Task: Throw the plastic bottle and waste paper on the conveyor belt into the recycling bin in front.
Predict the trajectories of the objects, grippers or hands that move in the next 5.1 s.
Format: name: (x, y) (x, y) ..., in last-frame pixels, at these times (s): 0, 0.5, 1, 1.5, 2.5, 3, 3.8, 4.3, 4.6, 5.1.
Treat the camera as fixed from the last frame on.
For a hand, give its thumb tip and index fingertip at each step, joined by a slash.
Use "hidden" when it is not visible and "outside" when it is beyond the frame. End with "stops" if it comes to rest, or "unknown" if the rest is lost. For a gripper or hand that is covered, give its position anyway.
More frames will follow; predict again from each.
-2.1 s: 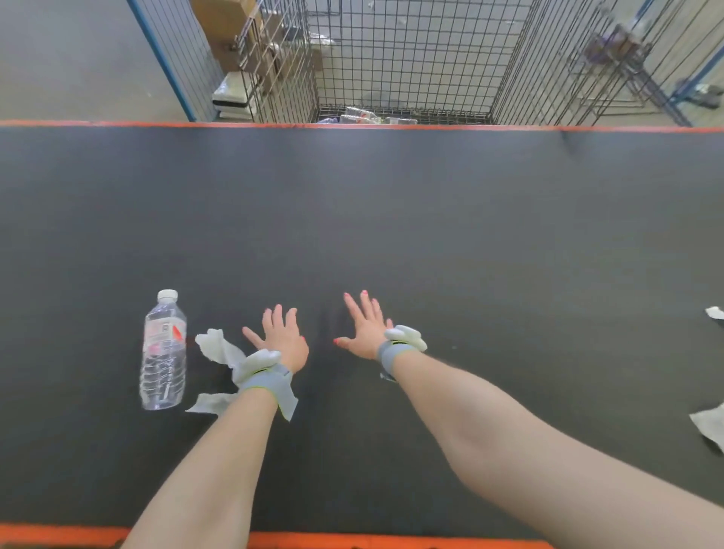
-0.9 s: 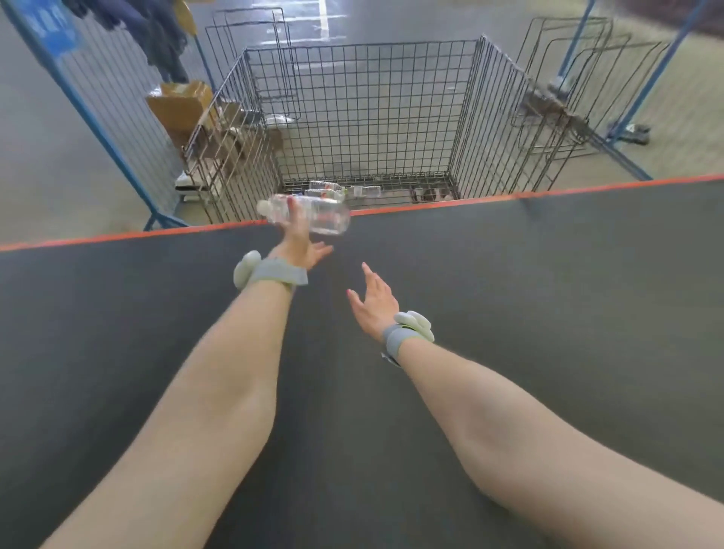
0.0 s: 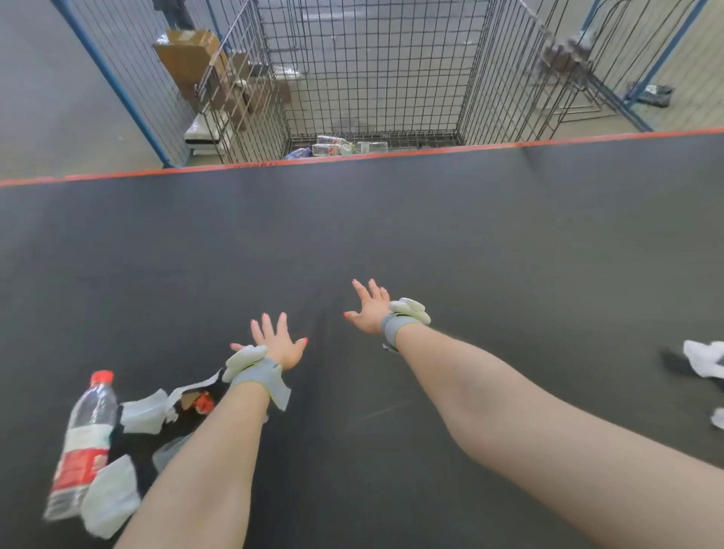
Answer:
clear bottle with red cap and red-white label: (84, 446) (84, 446) (294, 350) (312, 90) (361, 153) hidden hidden hidden hidden hidden
clear bottle with blue label and white cap: hidden hidden hidden hidden hidden outside outside (313, 342) (321, 152) (367, 139)
left hand: (303, 337)/(280, 314) (264, 425)/(234, 393) (309, 337)/(268, 318) (309, 100)/(295, 116) (287, 413)/(266, 389) (279, 404)/(260, 371) (172, 449)/(161, 407) (253, 351)/(244, 321) (282, 267)/(268, 241) (297, 309)/(283, 280)
right hand: (347, 312)/(357, 281) (316, 413)/(328, 366) (349, 340)/(361, 302) (355, 212)/(369, 184) (347, 410)/(375, 352) (326, 413)/(351, 348) (222, 432)/(258, 371) (302, 339)/(337, 296) (320, 138)/(359, 142) (325, 275)/(342, 241)

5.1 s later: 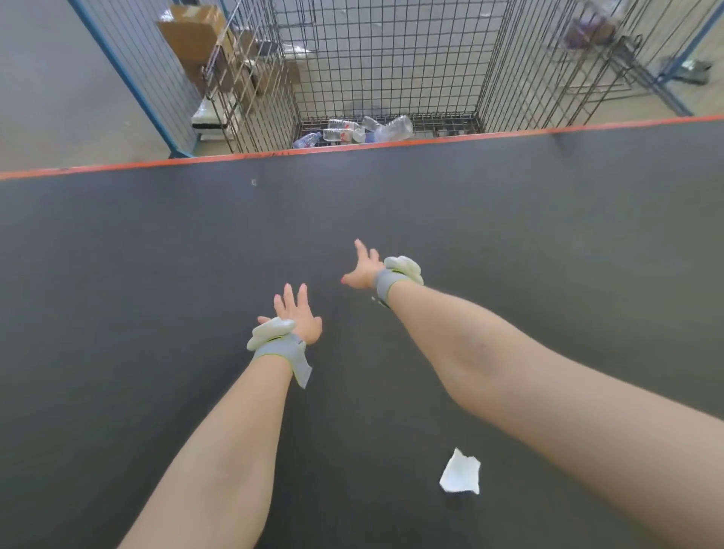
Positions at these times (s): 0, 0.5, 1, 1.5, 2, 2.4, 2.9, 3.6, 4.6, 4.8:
slim clear bottle with red label and white cap: hidden (11, 406) (11, 406) (11, 406) (313, 287) (327, 114) hidden hidden hidden hidden
clear bottle with green cap and green-white label: hidden hidden hidden hidden hidden hidden hidden (98, 475) (328, 275) (338, 108)
left hand: (314, 317)/(299, 285) (321, 397)/(305, 362) (313, 422)/(293, 383) (257, 427)/(226, 380) (328, 289)/(294, 280) (301, 131)/(288, 157) (327, 308)/(301, 285) (325, 439)/(308, 400) (352, 276)/(310, 265) (362, 137)/(348, 148)
right hand: (344, 281)/(361, 243) (368, 400)/(389, 349) (364, 432)/(380, 361) (331, 423)/(344, 365) (360, 318)/(375, 276) (350, 154)/(363, 123) (353, 277)/(363, 239) (387, 409)/(395, 360) (390, 330)/(397, 284) (388, 227)/(400, 185)

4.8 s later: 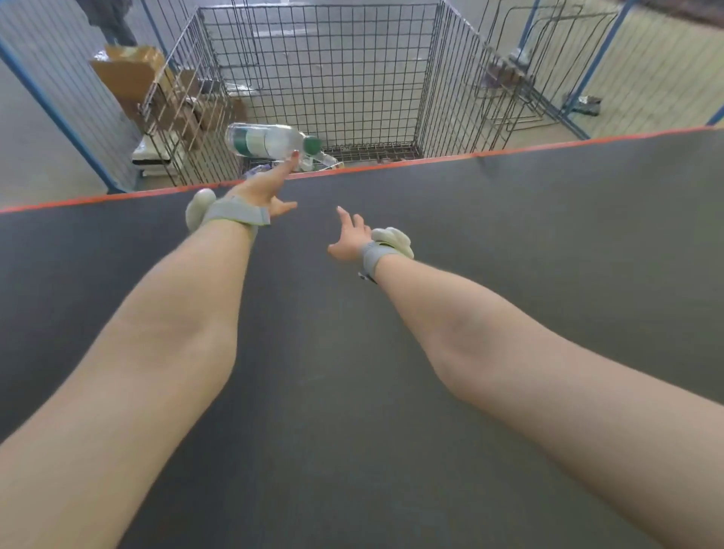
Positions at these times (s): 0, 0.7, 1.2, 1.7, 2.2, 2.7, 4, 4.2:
large clear bottle with red-white label: hidden hidden hidden (50, 533) (50, 533) (284, 377) hidden hidden
left hand: (296, 168)/(285, 178) (352, 380)/(315, 332) (312, 396)/(288, 352) (303, 461)/(280, 411) (237, 495)/(227, 432) (286, 366)/(248, 362) (247, 419)/(214, 390) (226, 428)/(194, 415)
right hand: (332, 250)/(341, 210) (325, 335)/(341, 298) (333, 343)/(349, 308) (360, 446)/(364, 383) (334, 430)/(333, 377) (342, 362)/(351, 322) (293, 434)/(314, 371) (282, 449)/(303, 391)

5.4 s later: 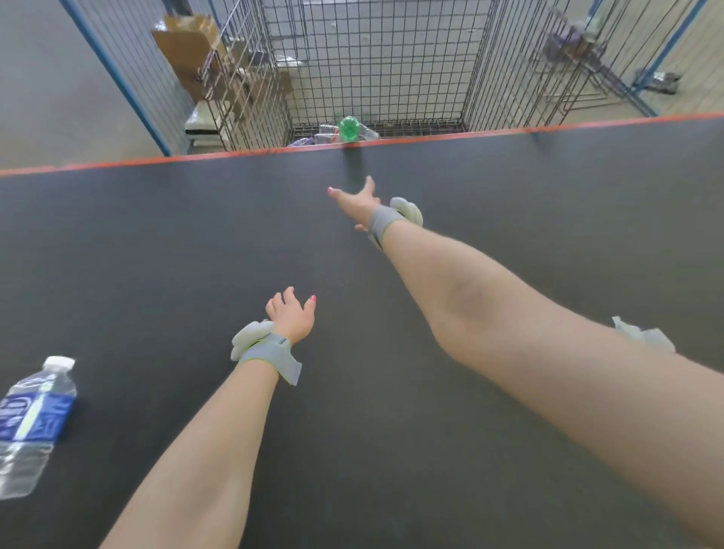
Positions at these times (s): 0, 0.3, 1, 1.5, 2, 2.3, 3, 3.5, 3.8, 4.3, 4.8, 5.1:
large square bottle with blue label: (32, 426) (32, 426) (256, 503) (350, 340) (341, 227) (332, 57) hidden hidden hidden hidden hidden hidden
crushed small clear bottle: hidden hidden hidden hidden hidden hidden (24, 473) (24, 473) (24, 473) (24, 473) (320, 364) (342, 224)
left hand: (310, 297)/(287, 288) (312, 323)/(283, 301) (299, 402)/(250, 348) (333, 302)/(299, 298) (339, 253)/(344, 269) (341, 120)/(329, 150) (303, 329)/(276, 314) (270, 456)/(229, 393) (239, 437)/(207, 395) (271, 414)/(260, 364) (295, 353)/(276, 321) (307, 292)/(286, 266)
right hand: (329, 191)/(372, 180) (333, 274)/(360, 246) (348, 376)/(364, 339) (346, 299)/(346, 323) (354, 242)/(344, 274) (382, 182)/(384, 202) (348, 277)/(364, 281) (302, 403)/(325, 353) (306, 407)/(332, 359) (311, 382)/(326, 333) (358, 341)/(367, 334) (365, 238)/(371, 240)

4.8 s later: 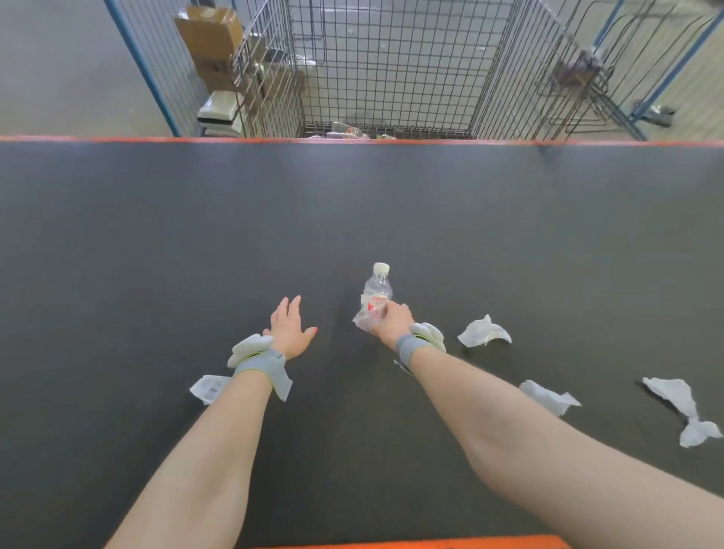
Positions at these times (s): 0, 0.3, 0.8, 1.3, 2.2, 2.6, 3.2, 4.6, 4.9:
crushed small clear bottle: (374, 299) (395, 187) (419, 90) hidden hidden hidden hidden hidden hidden
clear Pepsi bottle with blue label: hidden hidden hidden (107, 343) (307, 300) (347, 108) hidden hidden hidden
left hand: (313, 325)/(295, 295) (327, 270)/(308, 245) (343, 262)/(319, 238) (305, 339)/(286, 313) (321, 310)/(289, 301) (341, 109)/(325, 134) (340, 316)/(324, 294) (280, 382)/(252, 347) (293, 372)/(267, 340)
right hand: (372, 319)/(380, 314) (385, 224)/(389, 227) (371, 222)/(380, 209) (381, 338)/(400, 312) (382, 326)/(390, 291) (403, 200)/(417, 174) (357, 324)/(376, 287) (380, 369)/(397, 327) (370, 362)/(386, 323)

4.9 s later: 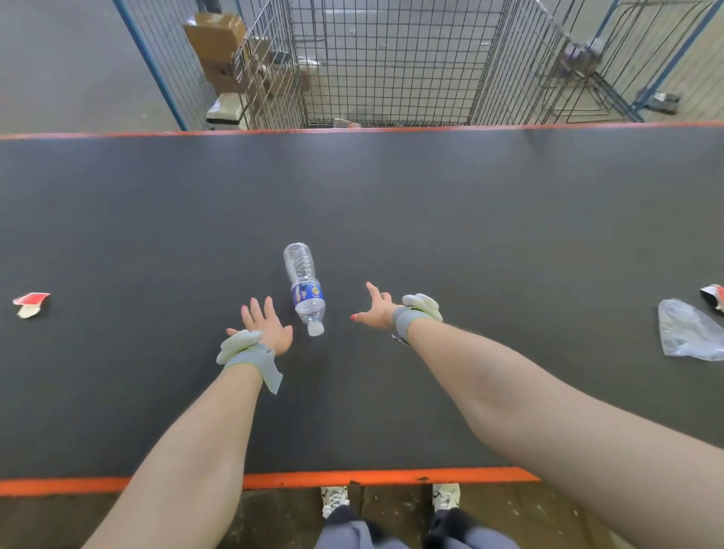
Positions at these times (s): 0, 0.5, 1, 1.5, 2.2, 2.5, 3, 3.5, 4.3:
small clear bottle with blue label and white cap: (304, 288) (378, 254) (369, 112) (361, 102) hidden hidden hidden hidden hidden
clear bottle with blue cap and blue label: hidden hidden hidden hidden (122, 244) (122, 244) (122, 244) (282, 236) (351, 91)
crumpled green and white wrapper: hidden hidden hidden (136, 274) (136, 274) (318, 281) (377, 264) stops
left hand: (286, 324)/(264, 297) (325, 279)/(306, 258) (331, 240)/(308, 222) (324, 314)/(313, 275) (275, 319)/(253, 276) (302, 306)/(305, 285) (273, 304)/(257, 271) (295, 279)/(263, 255) (337, 161)/(308, 166)
right hand: (356, 315)/(373, 283) (366, 272)/(393, 250) (354, 174)/(388, 174) (359, 226)/(387, 213) (330, 294)/(353, 264) (332, 305)/(332, 275) (349, 283)/(346, 252) (338, 258)/(341, 231) (359, 155)/(374, 139)

